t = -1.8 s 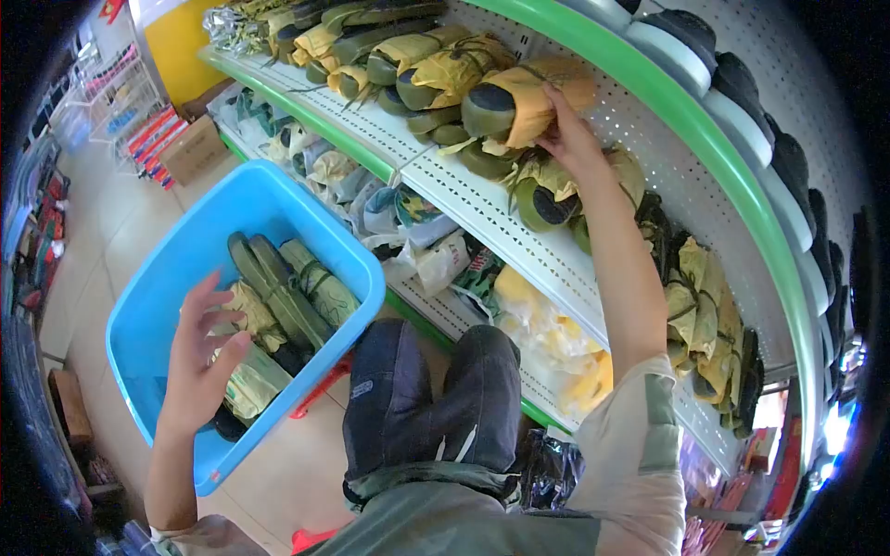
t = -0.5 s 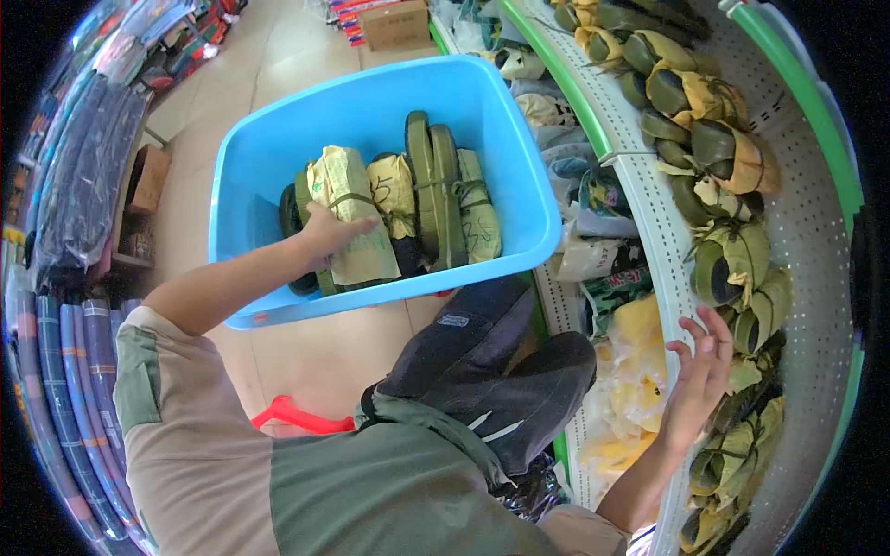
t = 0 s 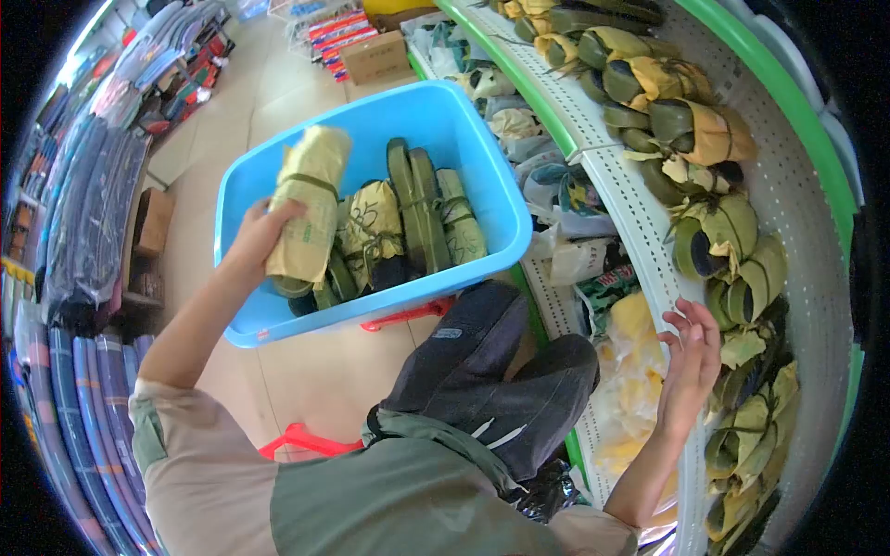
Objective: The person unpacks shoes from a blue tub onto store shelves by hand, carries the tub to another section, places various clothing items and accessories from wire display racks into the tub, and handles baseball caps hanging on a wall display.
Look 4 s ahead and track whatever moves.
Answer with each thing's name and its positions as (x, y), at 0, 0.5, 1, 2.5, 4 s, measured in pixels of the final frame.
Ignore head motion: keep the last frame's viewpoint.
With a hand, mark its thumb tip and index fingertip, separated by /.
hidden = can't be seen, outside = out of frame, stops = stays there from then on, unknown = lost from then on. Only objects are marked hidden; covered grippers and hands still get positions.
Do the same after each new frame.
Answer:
shoe pair in pale green-printed paper: (307, 206) (653, 258) (741, 197) (730, 195) (730, 195)
dark olive shoe pair with black soles: (417, 206) (417, 206) (417, 206) (401, 200) (765, 256)
left hand: (302, 207)/(298, 201) (643, 320)/(617, 204) (411, 181)/(418, 167) (400, 182)/(404, 182) (433, 237)/(444, 196)
right hand: (697, 325)/(690, 305) (609, 325)/(660, 254) (752, 196)/(741, 208) (733, 318)/(734, 300) (788, 260)/(784, 266)

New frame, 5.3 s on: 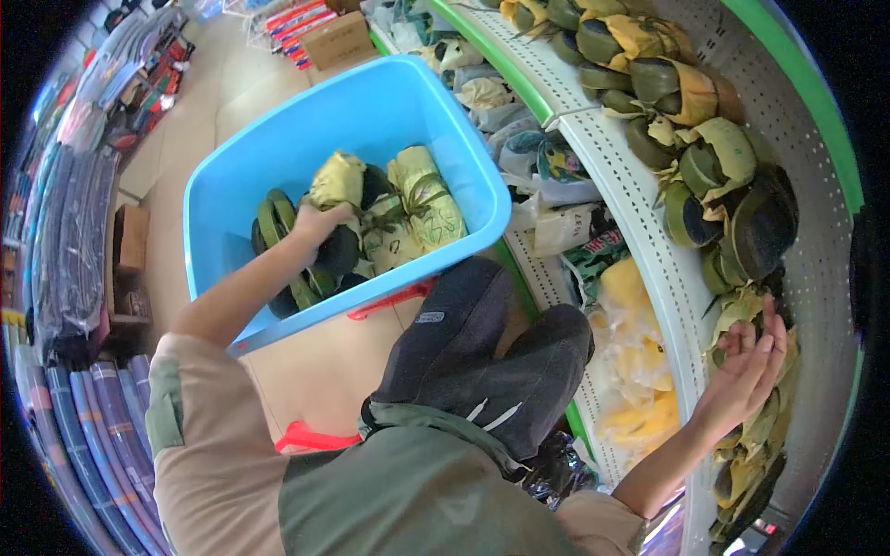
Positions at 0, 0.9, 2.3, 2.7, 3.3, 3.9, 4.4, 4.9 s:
shoe pair in yellow numbered paper: (335, 208) (773, 321) (778, 297) stops
green shoe pair with black soles: (289, 247) (289, 247) (295, 250) (287, 227) (669, 278) (793, 363) (785, 349) (788, 345)
left hand: (353, 212)/(340, 213) (562, 337)/(591, 234) (290, 254)/(312, 239) (258, 239)/(279, 202) (588, 353)/(627, 378) (465, 253)/(518, 211) (392, 187)/(414, 148) (380, 187)/(390, 160)
right hand: (770, 339)/(773, 312) (751, 367)/(768, 340) (798, 369)/(803, 356) (796, 380)/(796, 361) (622, 419)/(675, 297) (808, 377)/(806, 368) (804, 345)/(798, 347) (821, 404)/(830, 399)

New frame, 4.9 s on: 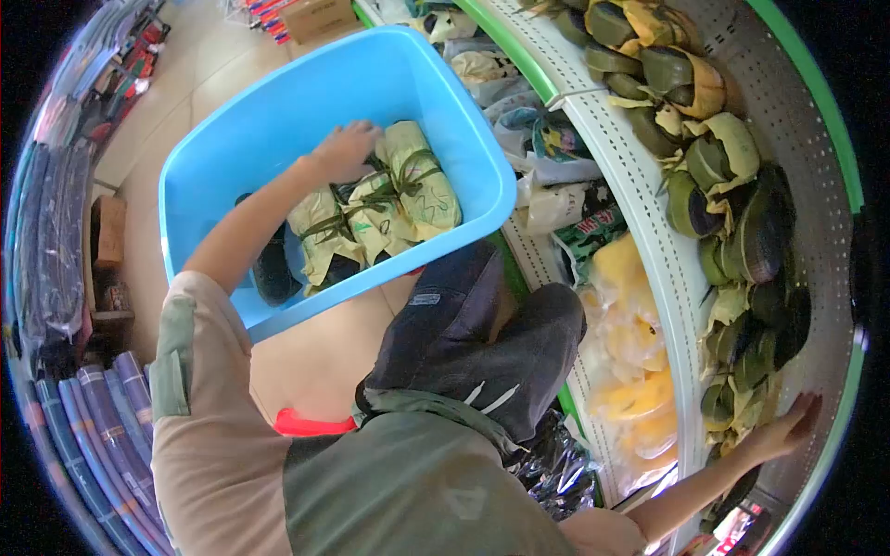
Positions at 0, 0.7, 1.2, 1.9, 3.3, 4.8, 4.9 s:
shoe pair in torn cream paper: (375, 215) (368, 192) (316, 110) (690, 421) (769, 407) stops
shoe pair in pale yellow-green paper: (419, 178) (419, 178) (419, 178) (419, 178) (419, 178) (414, 264) (588, 343)
left hand: (368, 164)/(379, 135) (371, 153)/(364, 126) (302, 91)/(272, 44) (718, 453)/(702, 176) (400, 148)/(374, 141) (408, 291)/(374, 179) (544, 413)/(522, 306)
right hand: (811, 398)/(819, 394) (802, 428)/(806, 416) (808, 430)/(817, 413) (609, 468)/(698, 364) (781, 431)/(787, 423) (644, 484)/(697, 431) (572, 532)/(670, 440)

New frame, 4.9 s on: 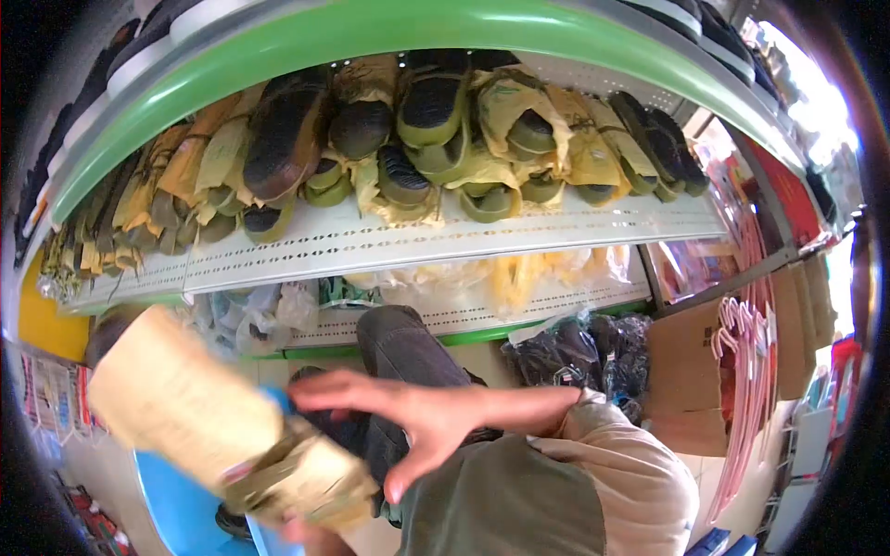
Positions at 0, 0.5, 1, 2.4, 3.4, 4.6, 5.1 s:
shoe pair in pale yellow-green paper: (229, 424) (625, 182) hidden (585, 126) stops
olive shoe pair with black soles: (234, 523) (234, 523) hidden (251, 526) (170, 529) (656, 145) (623, 111)
left hand: (254, 473)/(207, 447) (395, 399)/(368, 357) (229, 500)/(203, 473) (245, 482)/(240, 490) (163, 536)/(174, 528) (274, 450)/(248, 421) (238, 499)/(218, 477)
right hand: (394, 502)/(303, 396) (640, 226)/(646, 201) (603, 103)/(597, 97) (639, 104)/(642, 96) (601, 140)/(603, 130) (665, 165)/(682, 142) (639, 113)/(633, 111)

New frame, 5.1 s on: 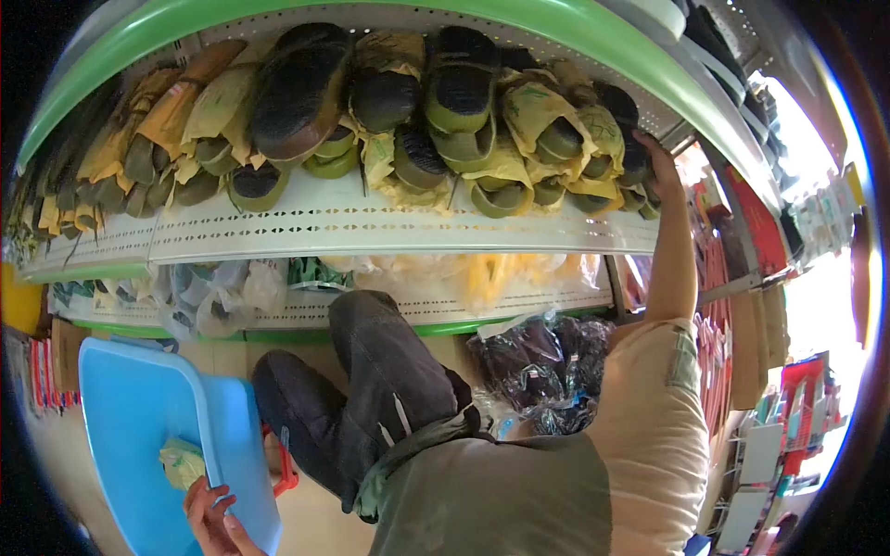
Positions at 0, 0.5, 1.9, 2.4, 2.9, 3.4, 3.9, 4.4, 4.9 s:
blue plastic tub: (174, 445) (174, 445) (174, 445) (174, 445) (174, 445) (174, 445) (174, 463) (192, 444) (195, 415)
shoe pair in cream printed paper: (184, 464) (184, 464) (161, 476) (632, 235) (651, 162) (654, 170) (654, 170) hidden hidden
left hand: (227, 514)/(200, 489) (139, 500)/(124, 488) (203, 498)/(159, 469) (484, 403)/(443, 345) (341, 417)/(310, 390) (243, 479)/(216, 468) (249, 517)/(209, 503) (235, 516)/(228, 510) (233, 483)/(227, 480)
right hand: (640, 137)/(633, 133) (669, 125)/(676, 122) (422, 436)/(372, 322) (658, 282)/(660, 261) (681, 157)/(681, 156) (706, 209)/(695, 210) (655, 246)/(666, 230) (248, 317)/(245, 288) (233, 446)/(226, 444)

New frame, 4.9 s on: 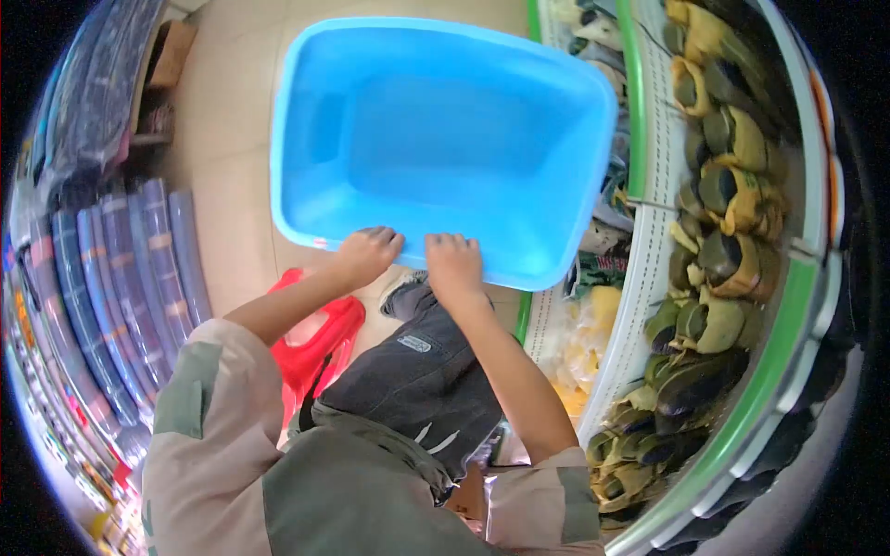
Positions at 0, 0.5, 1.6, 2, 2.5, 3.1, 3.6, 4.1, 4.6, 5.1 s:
blue plastic tub: (442, 150) (436, 127) (430, 111) (406, 82) (363, 10) outside outside outside outside outside
tall red plastic stool: (309, 341) (309, 341) (245, 307) (188, 235) (167, 116) outside outside outside outside hidden
left hand: (390, 252)/(392, 245) (326, 339)/(309, 310) (246, 340)/(242, 355) (186, 254)/(185, 277) (157, 133)/(153, 155) outside/(170, 13) outside outside unknown
right hand: (434, 258)/(433, 244) (467, 235)/(454, 219) (448, 208)/(440, 194) (397, 148)/(409, 136) (332, 41)/(352, 27) outside outside outside outside outside

